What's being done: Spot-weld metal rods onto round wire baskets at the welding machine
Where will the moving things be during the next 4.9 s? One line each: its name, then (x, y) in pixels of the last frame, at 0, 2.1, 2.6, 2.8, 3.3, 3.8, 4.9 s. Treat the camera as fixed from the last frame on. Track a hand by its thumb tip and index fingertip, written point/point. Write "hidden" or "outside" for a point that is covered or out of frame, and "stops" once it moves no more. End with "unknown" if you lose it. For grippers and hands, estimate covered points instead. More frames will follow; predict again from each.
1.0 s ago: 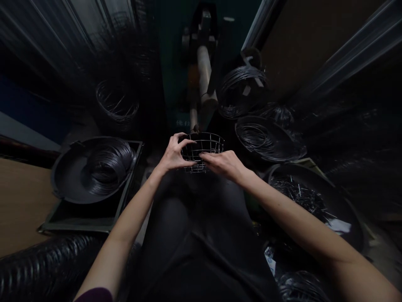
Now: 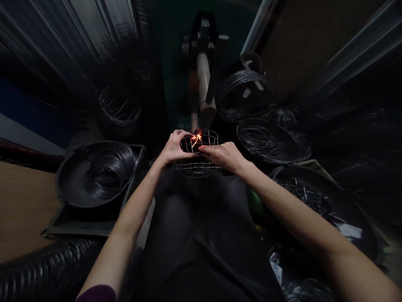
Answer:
round wire basket: (199, 152) (192, 132) (196, 141) (199, 147) (206, 162) (205, 165) (201, 157)
left hand: (195, 155)/(192, 137) (182, 150)/(169, 125) unknown
right hand: (204, 152)/(200, 149) (281, 201)/(283, 202) (284, 203)/(280, 196) (290, 208)/(287, 204) (251, 195)/(252, 194) (208, 175)/(205, 170) (206, 163)/(200, 163)

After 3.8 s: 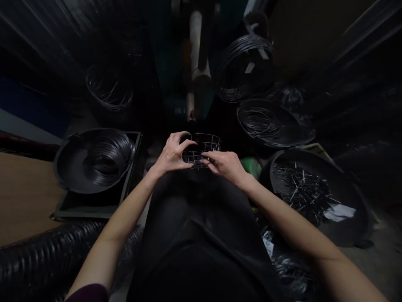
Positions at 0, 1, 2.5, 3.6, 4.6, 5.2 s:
round wire basket: (199, 150) (195, 142) (190, 127) (190, 142) (193, 134) (190, 131)
left hand: (194, 163)/(195, 145) (189, 151)/(188, 131) (188, 122)/(183, 104) (185, 153)/(183, 135) (190, 141)/(186, 122) (190, 132)/(183, 113)
right hand: (201, 160)/(199, 155) (199, 148)/(194, 149) (202, 117)/(203, 116) (192, 150)/(191, 143) (198, 137)/(194, 134) (201, 126)/(201, 126)

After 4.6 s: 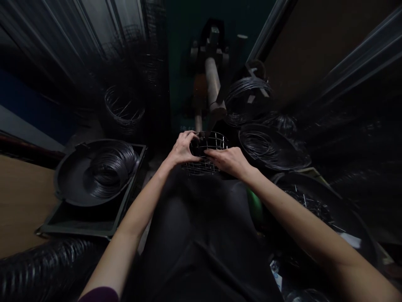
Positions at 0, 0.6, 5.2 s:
left hand: (201, 158)/(198, 141) (201, 150)/(197, 133) unknown
right hand: (209, 156)/(205, 153) (213, 146)/(212, 146) (249, 187)/(236, 171)

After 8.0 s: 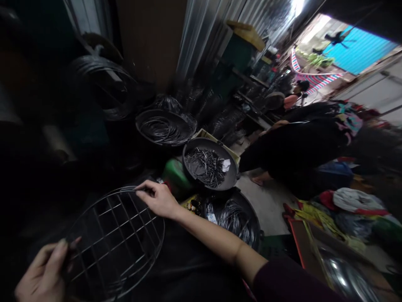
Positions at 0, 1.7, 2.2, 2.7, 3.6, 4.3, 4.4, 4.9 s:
round wire basket: (115, 243) hidden (109, 242) (119, 237) (133, 229) (136, 231) stops
right hand: (137, 198)/(136, 197) (166, 120)/(164, 119) (113, 287)/outside (174, 207)/(169, 203) (165, 219)/(162, 210) (165, 214)/(163, 204) stops

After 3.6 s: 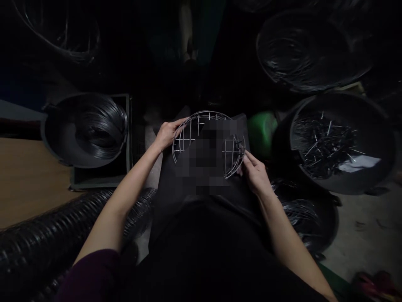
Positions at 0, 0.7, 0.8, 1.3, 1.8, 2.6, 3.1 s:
left hand: (186, 127)/(190, 119) (185, 132)/(188, 124) (185, 132)/(188, 124) (185, 133)/(187, 124) (186, 133)/(186, 124) (168, 130)/(177, 123) (178, 138)/(181, 126)
right hand: (241, 157)/(236, 149) (243, 153)/(241, 144) (243, 153)/(242, 144) (241, 155)/(240, 145) (237, 158)/(238, 151) (244, 169)/(243, 159) (245, 160)/(246, 146)

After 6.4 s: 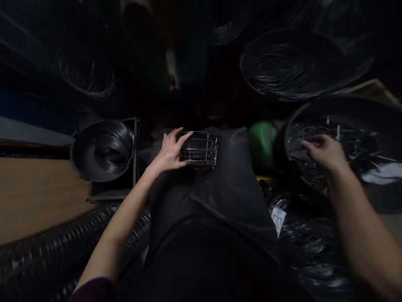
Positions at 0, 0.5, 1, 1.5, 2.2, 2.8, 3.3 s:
round wire basket: (198, 149) (191, 143) (177, 114) (173, 104) (169, 103) (167, 95) (157, 117)
left hand: (191, 163)/(190, 132) (185, 158)/(184, 133) (169, 132)/(162, 103) (168, 121)/(159, 91) (168, 112)/(156, 87) (161, 103)/(141, 72) (152, 132)/(133, 104)
right hand: (292, 135)/(293, 140) (192, 157)/(188, 148) (182, 126)/(175, 123) (176, 114)/(170, 113) (175, 94)/(181, 95) (192, 78)/(191, 87) (229, 165)/(227, 162)

